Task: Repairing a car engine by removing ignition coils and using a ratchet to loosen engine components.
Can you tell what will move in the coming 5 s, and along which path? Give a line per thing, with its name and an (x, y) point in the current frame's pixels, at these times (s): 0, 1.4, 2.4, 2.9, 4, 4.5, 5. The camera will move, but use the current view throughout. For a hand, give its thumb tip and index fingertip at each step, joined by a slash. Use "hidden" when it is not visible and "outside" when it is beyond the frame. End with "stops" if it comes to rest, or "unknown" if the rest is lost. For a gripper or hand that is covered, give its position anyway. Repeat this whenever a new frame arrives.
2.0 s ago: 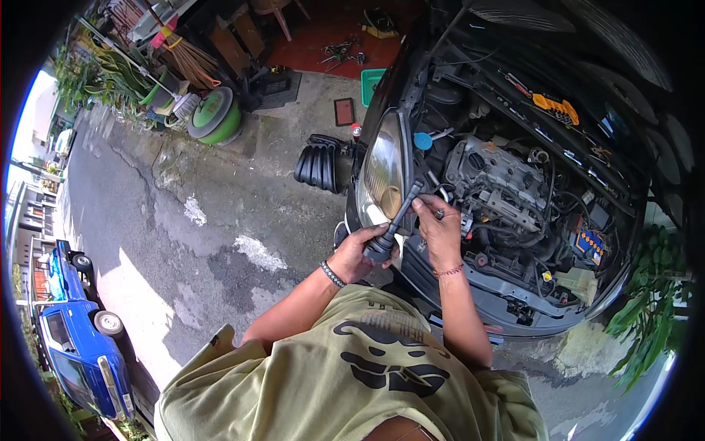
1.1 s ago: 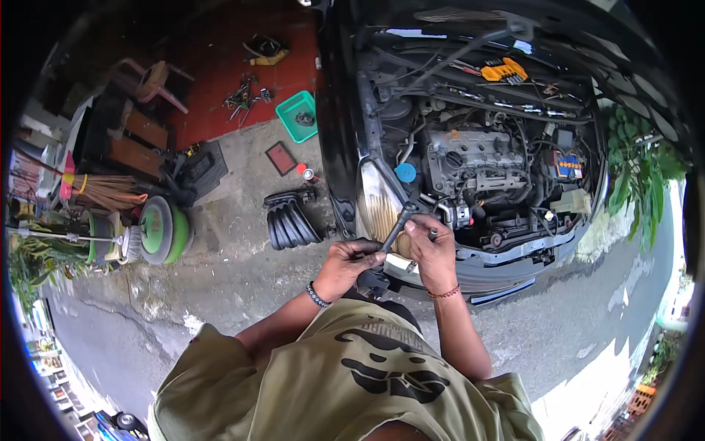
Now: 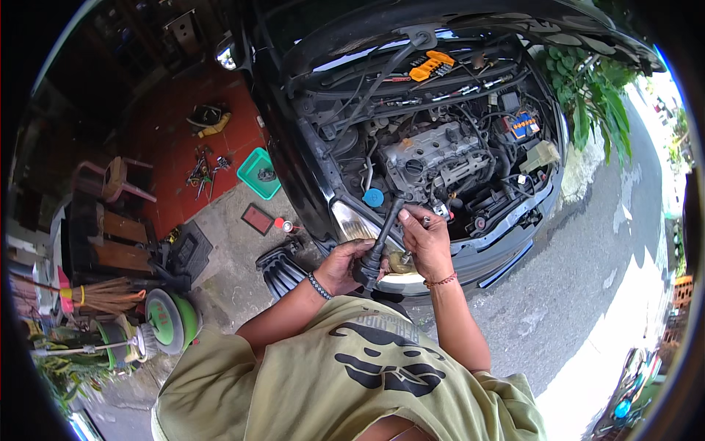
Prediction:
black ignition coil: (379, 244) (457, 239) (460, 205) (457, 222) (456, 243) (431, 243) (416, 192)
metal socket with extension: (424, 224) (482, 271) (477, 272) (480, 272) (480, 275) (467, 277) (471, 305)
left hand: (367, 241)/(382, 250) (443, 245)/(452, 231) (448, 196)/(471, 197) (443, 214)/(457, 208) (437, 244)/(443, 240) (418, 245)/(419, 242) (419, 191)/(417, 189)
right hand: (402, 213)/(396, 209) (474, 246)/(477, 240) (467, 246)/(478, 241) (472, 246)/(481, 240) (458, 251)/(470, 241) (458, 251)/(468, 248) (467, 284)/(469, 288)

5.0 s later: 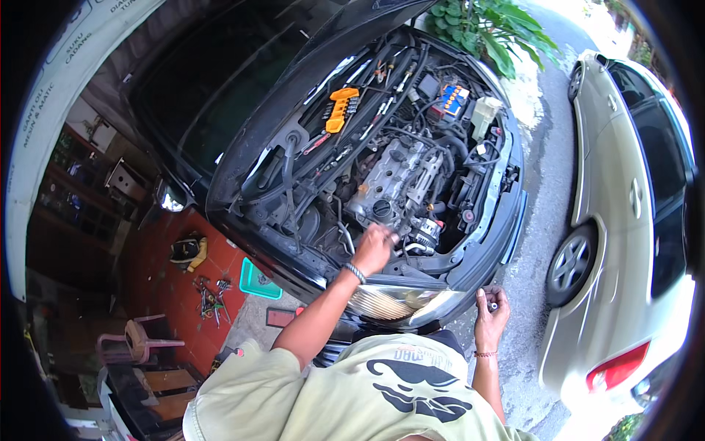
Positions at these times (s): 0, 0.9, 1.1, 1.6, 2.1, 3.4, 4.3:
metal socket with extension: (493, 305) (523, 266) (524, 263) (534, 245) (471, 178) hidden hidden
left hand: (393, 236)/(390, 234) (276, 178)/(270, 174) (285, 183)/(278, 177) (396, 233)/(391, 219) (377, 198)/(363, 193) (374, 200)/(359, 191) (385, 194)/(366, 187)
right hand: (479, 291)/(483, 292) (515, 257)/(517, 260) (514, 256)/(515, 259) (528, 241)/(523, 252) (466, 178)/(468, 180) (378, 165)/(379, 167) (390, 169)/(392, 161)

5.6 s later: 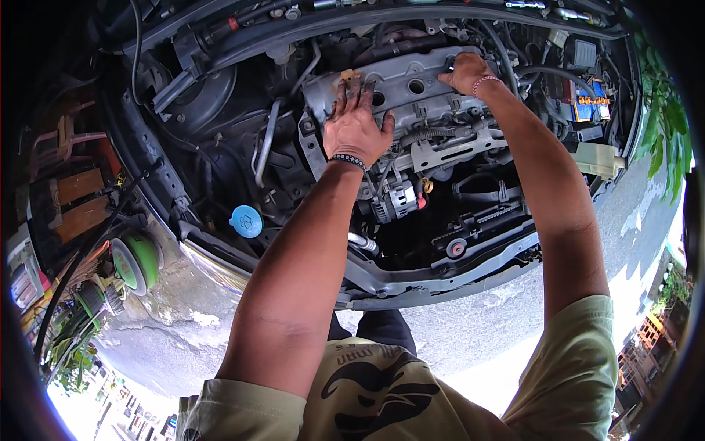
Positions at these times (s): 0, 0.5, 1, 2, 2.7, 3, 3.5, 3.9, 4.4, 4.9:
black ignition coil: (453, 65) (452, 66) (451, 54) hidden (522, 314) (509, 417) (434, 418) hidden hidden hidden
metal socket with extension: hidden hidden hidden hidden (485, 266) (477, 296) (437, 299) (415, 286) (435, 310) (479, 265)
left hand: (386, 112)/(367, 86) (384, 113)/(367, 84) (380, 113)/(363, 85) (379, 109)/(361, 80) (453, 215)/(462, 193) (472, 307)/(483, 275) (417, 320)/(413, 308) (274, 21)/outside outside outside
right hand: (438, 77)/(460, 71) (440, 79)/(462, 69) (441, 70)/(460, 57) (428, 61)/(456, 53) (493, 269)/(476, 267) (461, 335)/(468, 308) (400, 342)/(416, 330) (396, 316)/(412, 291) (431, 319)/(438, 307) (486, 273)/(474, 271)

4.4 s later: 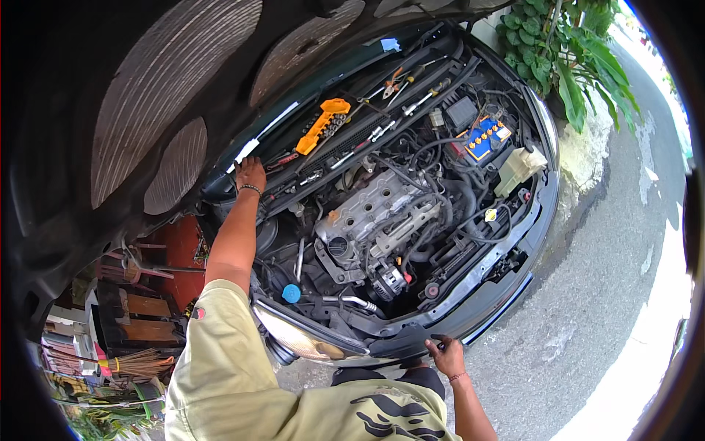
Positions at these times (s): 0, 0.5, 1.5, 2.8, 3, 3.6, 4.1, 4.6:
metal socket with extension: (442, 345) (458, 296) (367, 140) (392, 126) stops
left hand: (260, 170)/(259, 160) (262, 178)/(260, 163) (343, 336)/(343, 325) (397, 187)/(404, 175) (397, 189)/(400, 178) (401, 184)/(397, 180) (396, 192)/(394, 181) (393, 190)/(394, 180)
right hand: (428, 342)/(437, 337) (447, 289)/(447, 296) (363, 139)/(364, 134) (473, 224)/(474, 218) (473, 220)/(474, 213) (482, 238)/(489, 234) stops

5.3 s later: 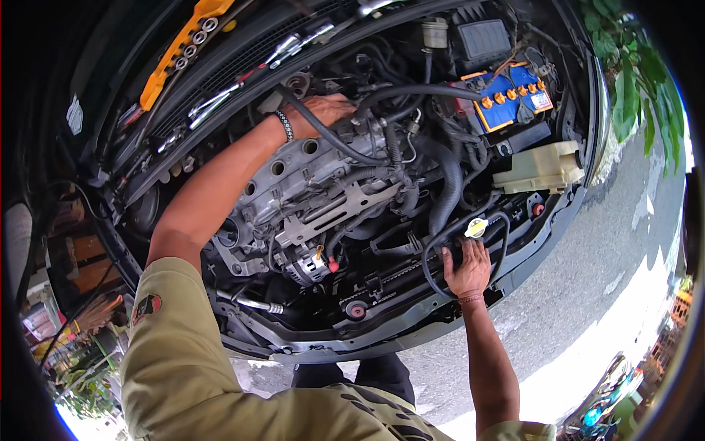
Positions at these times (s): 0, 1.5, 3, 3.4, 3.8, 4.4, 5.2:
left hand: (333, 142)/(344, 118) (365, 133)/(349, 130) (363, 128)/(351, 133) (367, 125)/(344, 127) (364, 127)/(347, 130) (361, 132)/(350, 136) (357, 127)/(332, 124)
right hand: (448, 249)/(462, 238) (340, 121)/(364, 106) (348, 111)/(360, 94) (342, 116)/(360, 101) (345, 116)/(367, 102) (345, 119)/(361, 107) (349, 110)/(363, 105)

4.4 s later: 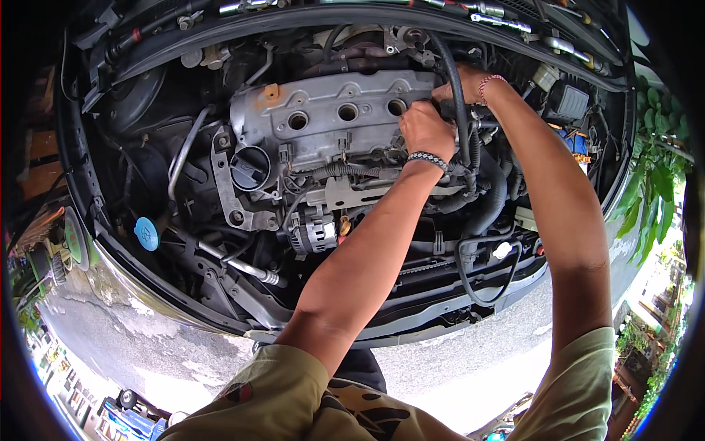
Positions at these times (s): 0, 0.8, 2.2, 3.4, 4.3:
black ignition coil: (444, 107) hidden (528, 122) (340, 431) outside
left hand: (447, 122)/(433, 119) (441, 114)/(414, 97) (319, 231)/(326, 214) (332, 427)/(332, 421) outside
right hand: (431, 99)/(444, 94) (436, 92)/(445, 94) (563, 124)/(554, 117) outside/(345, 435) outside

